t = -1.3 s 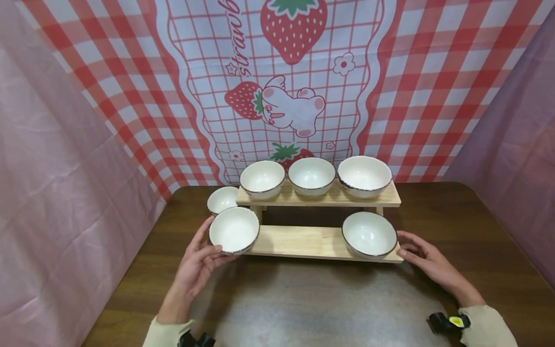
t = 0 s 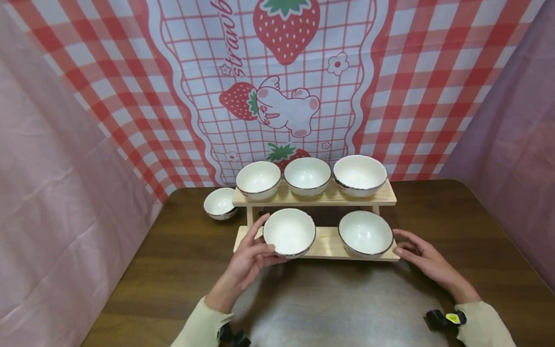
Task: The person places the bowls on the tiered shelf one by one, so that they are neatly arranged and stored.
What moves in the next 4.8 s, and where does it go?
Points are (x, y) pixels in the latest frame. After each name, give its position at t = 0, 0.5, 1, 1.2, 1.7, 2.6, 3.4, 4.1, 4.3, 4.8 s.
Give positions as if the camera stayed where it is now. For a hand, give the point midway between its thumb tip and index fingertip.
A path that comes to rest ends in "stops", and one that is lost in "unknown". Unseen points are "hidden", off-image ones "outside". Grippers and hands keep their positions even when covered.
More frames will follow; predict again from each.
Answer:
white bowl with dark rim: (290, 233) (303, 233) (306, 233) stops
left hand: (277, 229) (291, 230) (295, 230) (296, 230) (298, 230) (298, 230) (293, 227) (275, 227) (267, 228) (247, 230)

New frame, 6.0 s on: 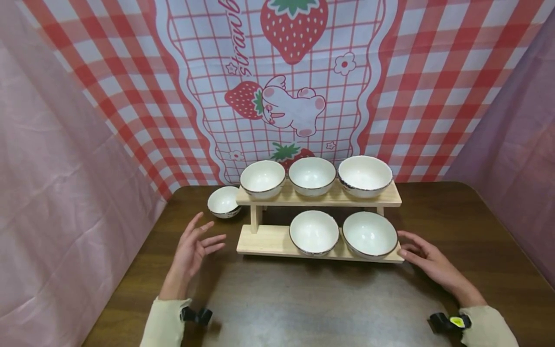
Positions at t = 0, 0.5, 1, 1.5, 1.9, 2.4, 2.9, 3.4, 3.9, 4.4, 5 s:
small white bowl with dark rim: (225, 202) (225, 202) (225, 202) (225, 202) (225, 202) (225, 202) (224, 202) (219, 205) (212, 209) (211, 216) (217, 225)
left hand: (210, 218) (209, 215) (215, 210) (217, 206) (218, 203) (219, 204) (219, 204) (212, 207) (203, 211) (201, 217) (208, 225)

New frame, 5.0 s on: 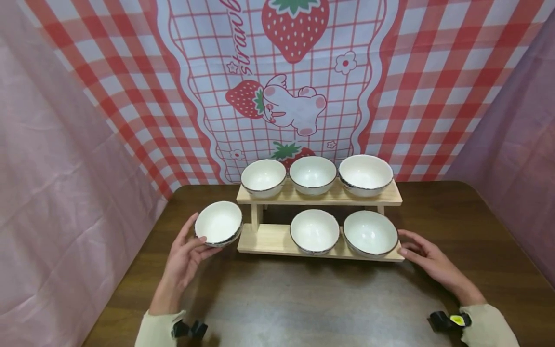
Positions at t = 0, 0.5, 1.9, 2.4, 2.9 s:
small white bowl with dark rim: (219, 224) (240, 231) (264, 234) stops
left hand: (209, 224) (227, 231) (253, 235) stops

